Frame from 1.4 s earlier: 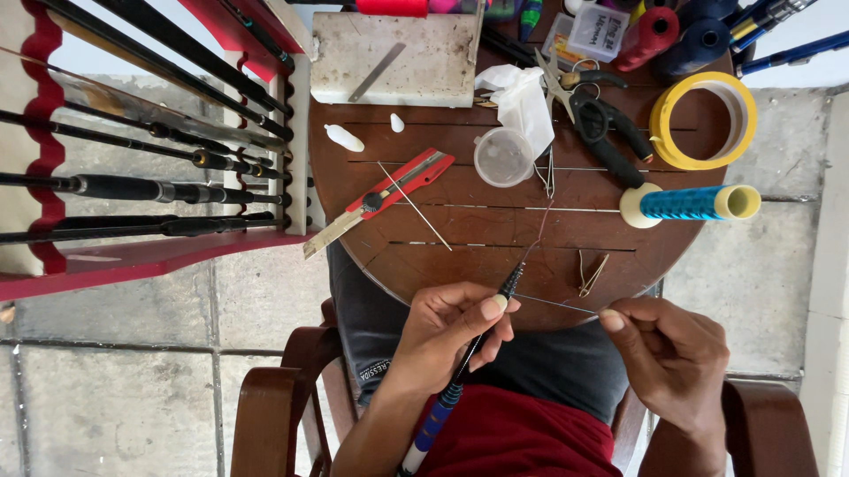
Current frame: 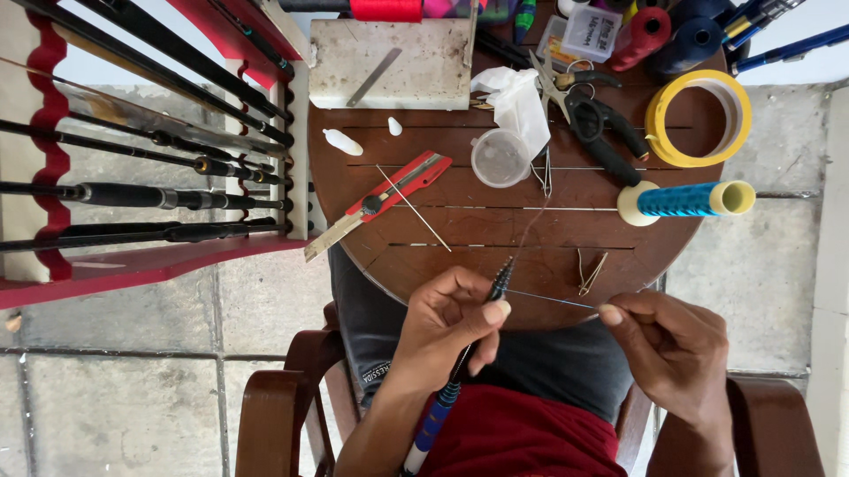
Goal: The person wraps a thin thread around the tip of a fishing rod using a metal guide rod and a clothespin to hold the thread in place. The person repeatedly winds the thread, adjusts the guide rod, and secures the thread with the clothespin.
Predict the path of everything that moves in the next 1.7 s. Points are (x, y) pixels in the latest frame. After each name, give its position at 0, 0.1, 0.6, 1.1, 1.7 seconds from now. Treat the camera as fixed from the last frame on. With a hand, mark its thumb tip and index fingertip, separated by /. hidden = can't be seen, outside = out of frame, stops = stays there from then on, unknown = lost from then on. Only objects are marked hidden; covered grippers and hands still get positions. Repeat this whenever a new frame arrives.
black fishing rod with blue grip: (460, 364) (461, 365) (469, 366) (476, 368) (480, 372)
left hand: (503, 308)/(491, 302) (496, 301)/(505, 306) (500, 298)/(522, 305) (509, 300)/(530, 310) (519, 309)/(531, 313)
right hand: (605, 311)/(611, 312) (601, 310)/(607, 313) (588, 310)/(592, 314) (577, 312)/(582, 313) (570, 315)/(574, 317)

